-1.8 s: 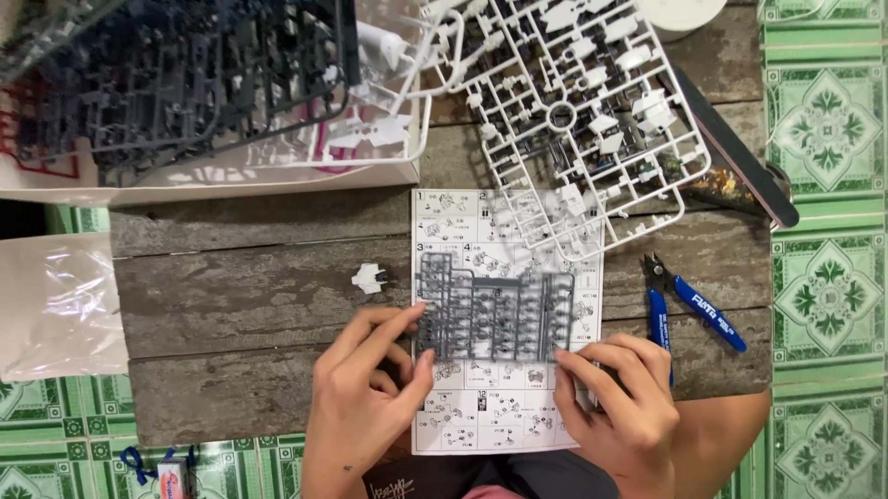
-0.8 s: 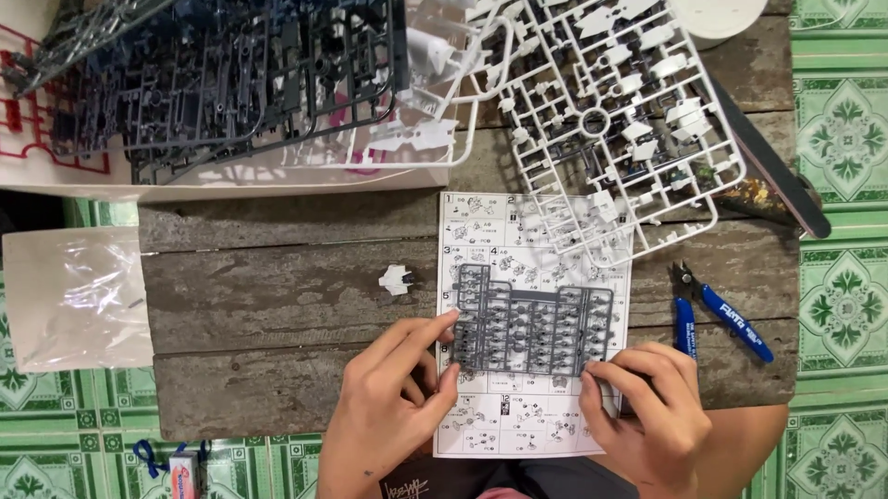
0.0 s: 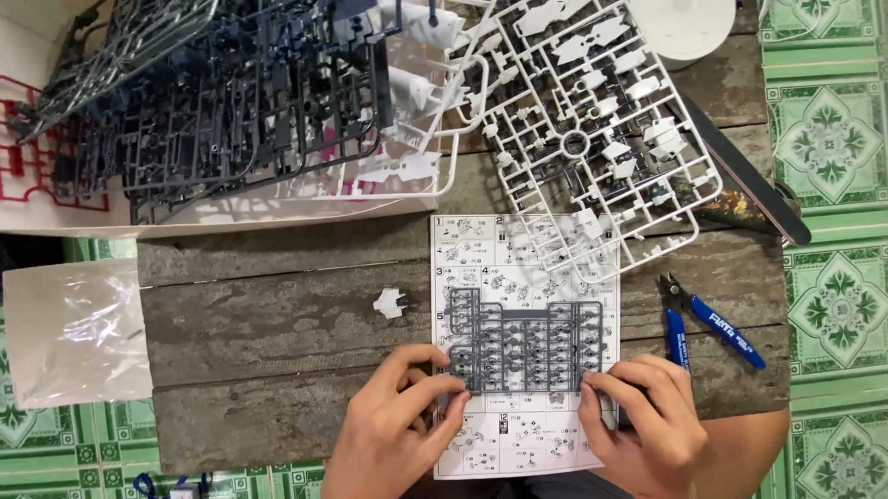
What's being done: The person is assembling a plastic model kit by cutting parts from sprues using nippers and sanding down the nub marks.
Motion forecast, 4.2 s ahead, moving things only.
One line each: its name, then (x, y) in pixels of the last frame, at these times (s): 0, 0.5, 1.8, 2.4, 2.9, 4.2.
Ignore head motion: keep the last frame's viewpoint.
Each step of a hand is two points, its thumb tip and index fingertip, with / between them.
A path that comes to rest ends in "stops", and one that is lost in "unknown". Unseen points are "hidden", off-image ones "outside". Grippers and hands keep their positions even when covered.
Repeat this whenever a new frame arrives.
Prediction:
small grey sprue: (524, 348) (524, 345) (533, 353) (536, 354) (546, 373) (537, 376)
blue-handled nippers: (691, 319) (691, 319) (616, 487) (512, 469) (508, 464) (504, 448)
left hand: (464, 400)/(457, 389) (460, 389)/(454, 385) (473, 407)/(455, 352) (466, 407)/(457, 362) (463, 407)/(457, 389) (473, 416)/(471, 376)
right hand: (586, 380)/(590, 378) (585, 379)/(588, 378) outside/(585, 438) (527, 476)/(472, 441) (519, 467)/(465, 437) (507, 461)/(485, 454)

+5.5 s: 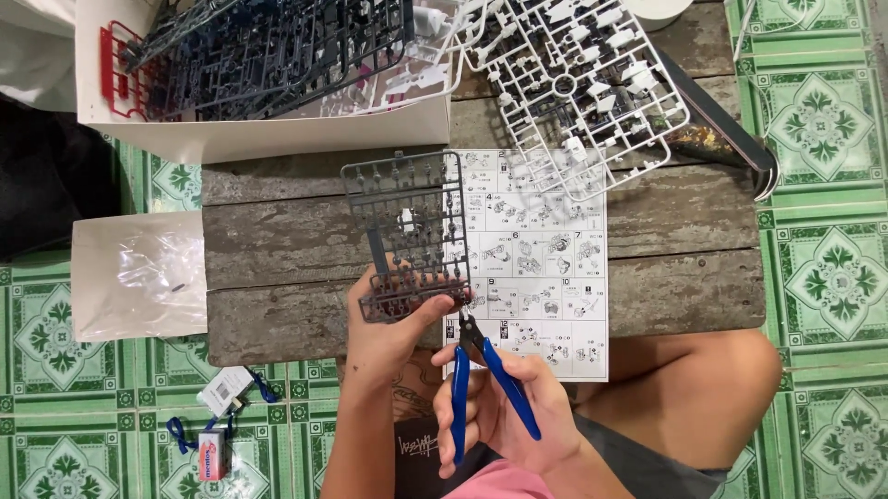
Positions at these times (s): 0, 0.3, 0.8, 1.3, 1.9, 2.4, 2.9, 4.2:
small grey sprue: (409, 233) (407, 239) (415, 245) (419, 230) (425, 234) (477, 310) (519, 313) (369, 230)
blue-handled nippers: (479, 365) (479, 361) (487, 356) (487, 354) (641, 245) stops
left hand: (448, 293)/(420, 279) (451, 293)/(426, 287) (452, 293)/(432, 288) (454, 281)/(431, 265) (452, 305)/(387, 250) (468, 333)/(469, 309) (495, 318)/(495, 302) (493, 329)/(474, 338)
right hand: (496, 357)/(433, 365) (495, 355)/(432, 357) (501, 347)/(450, 359) (505, 344)/(458, 361) (622, 270)/(657, 223) (516, 321)/(529, 254) (525, 323)/(521, 315) (400, 240)/(390, 182)

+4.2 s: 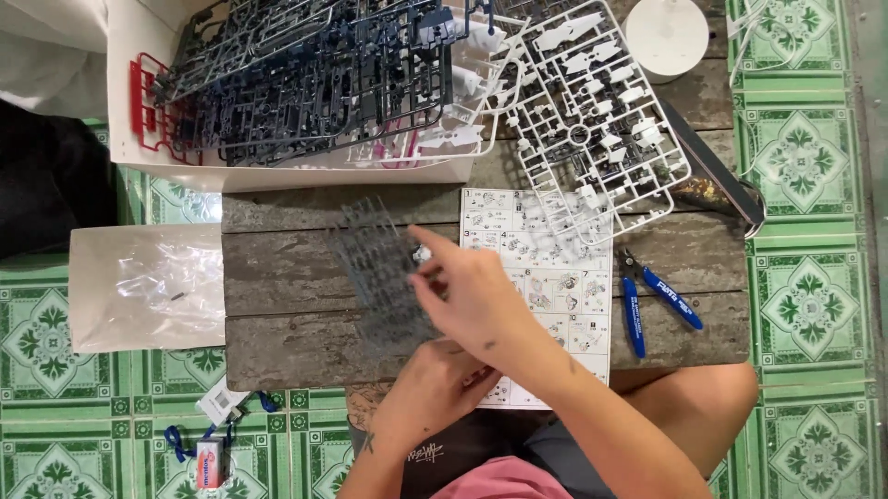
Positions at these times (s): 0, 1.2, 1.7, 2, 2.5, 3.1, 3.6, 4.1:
small grey sprue: (384, 274) (367, 266) stops
tiny grey model part: hidden (494, 330) (485, 337) (510, 333) (513, 332) (554, 383) stops
tiny white model part: hidden hidden hidden (545, 330) (556, 346) (559, 393) (556, 398) hidden
left hand: (496, 367)/(478, 375) (495, 341)/(490, 331) (493, 343)/(490, 335) (503, 327)/(508, 329) (510, 333)/(511, 324) (547, 386)/(554, 383) (532, 385)/(556, 388) (528, 382)/(553, 389)
right hand: (413, 285)/(405, 229) (502, 335)/(502, 317) (530, 338)/(530, 338) (554, 337)/(551, 334) (562, 350)/(564, 342) (570, 396)/(561, 393) (560, 394)/(554, 394) (555, 390)/(551, 391)

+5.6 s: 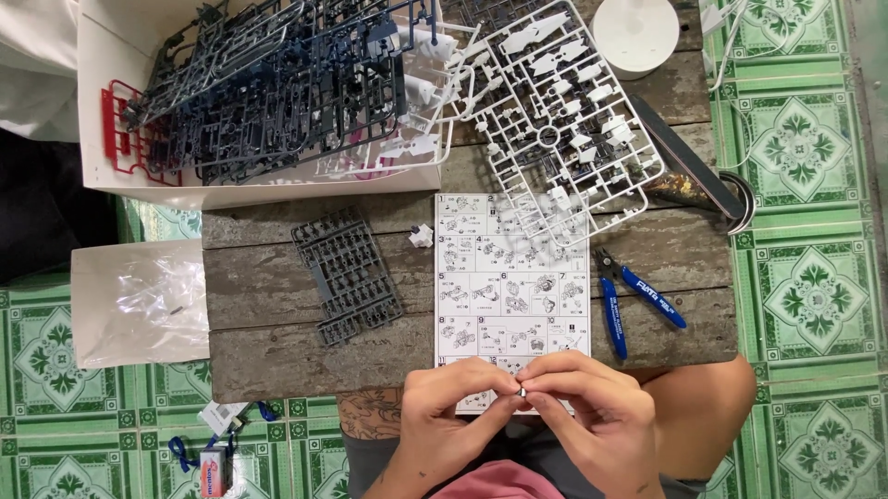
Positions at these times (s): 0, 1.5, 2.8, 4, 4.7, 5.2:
large white sprue: (554, 136) (550, 137) (581, 172) (524, 116) stops
large dark grey sprue: (534, 91) (534, 91) (541, 72) (736, 185) (719, 228) (577, 280)
left hand: (521, 391)/(515, 392) (502, 329)/(503, 311) (511, 245)/(497, 203) (487, 187)/(450, 142) (490, 256)/(503, 232) (458, 255)/(489, 219)
right hand: (532, 392)/(524, 391) (610, 115)/(634, 89) (620, 112)/(608, 107) (831, 286)/(856, 272) (787, 339)/(805, 327) (693, 324)/(675, 307)

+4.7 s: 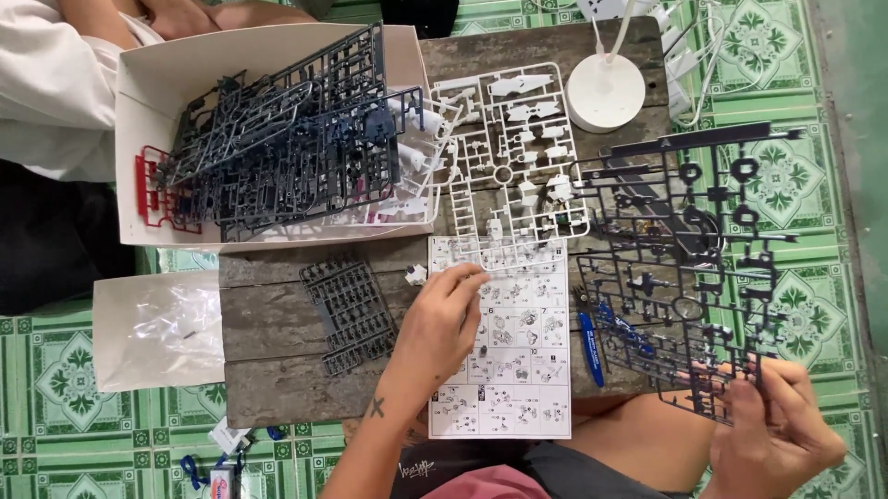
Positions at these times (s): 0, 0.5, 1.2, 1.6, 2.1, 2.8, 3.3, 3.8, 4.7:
blue-handled nippers: (598, 324) (598, 324) (598, 324) (600, 336) (685, 413) (659, 417) (661, 413) (673, 418) (684, 412)
large dark grey sprue: (683, 270) (557, 316) (461, 343) (481, 351) (481, 388) (462, 398) (468, 404) (491, 421) (510, 422)
left hand: (475, 299)/(487, 277) (444, 304)/(473, 267) (360, 354)/(364, 309) (377, 392)/(350, 327) (376, 430)/(351, 357) (352, 439)/(343, 365) (366, 455)/(354, 395) (401, 496)/(367, 400) outside/(396, 401)
right hand: (740, 374)/(756, 363) (657, 360)/(642, 343) (609, 320)/(621, 296) (598, 356)/(632, 309) (665, 427)/(656, 383) (619, 421)/(627, 398) (625, 419)/(631, 395) (639, 411)/(643, 387) (648, 407)/(657, 383)

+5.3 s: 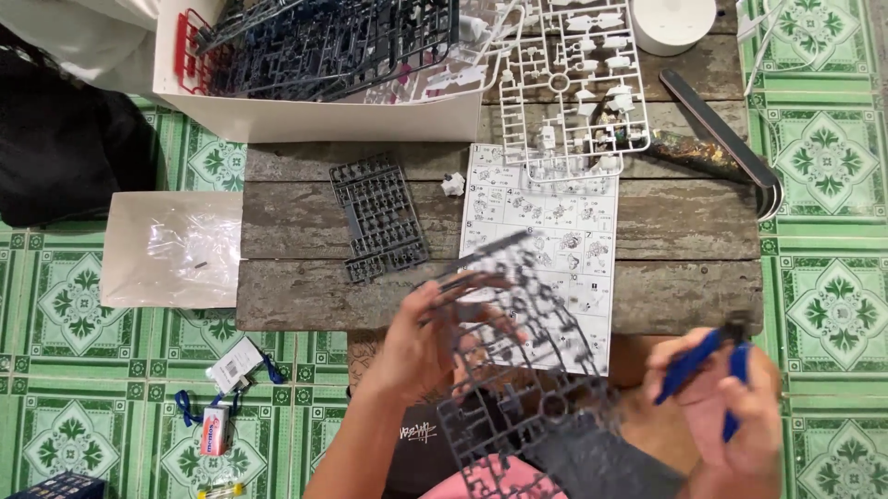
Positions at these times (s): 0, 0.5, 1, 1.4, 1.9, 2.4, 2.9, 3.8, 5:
blue-handled nippers: (721, 358) (669, 328) (662, 302) (661, 302) (662, 305) (665, 304) (666, 304) (695, 332) (706, 339)
large dark grey sprue: (534, 388) (554, 330) (549, 300) (548, 300) (550, 302) (553, 303) (554, 304) (573, 306) (589, 311)
left hand: (439, 279)/(505, 285) (481, 200)/(540, 218) (496, 266)/(511, 272) (495, 268)/(510, 284) (490, 262)/(510, 286) (483, 266)/(509, 272) (480, 269)/(506, 275) (502, 292)/(511, 278) (523, 295)/(527, 294)
right hand: (724, 381)/(686, 347) (631, 356)/(641, 329) (620, 324)/(631, 304) (618, 327)/(632, 306) (624, 334)/(633, 312) (626, 329)/(635, 308) (631, 332)/(637, 309) (643, 350)/(662, 323) (663, 348)/(675, 331)

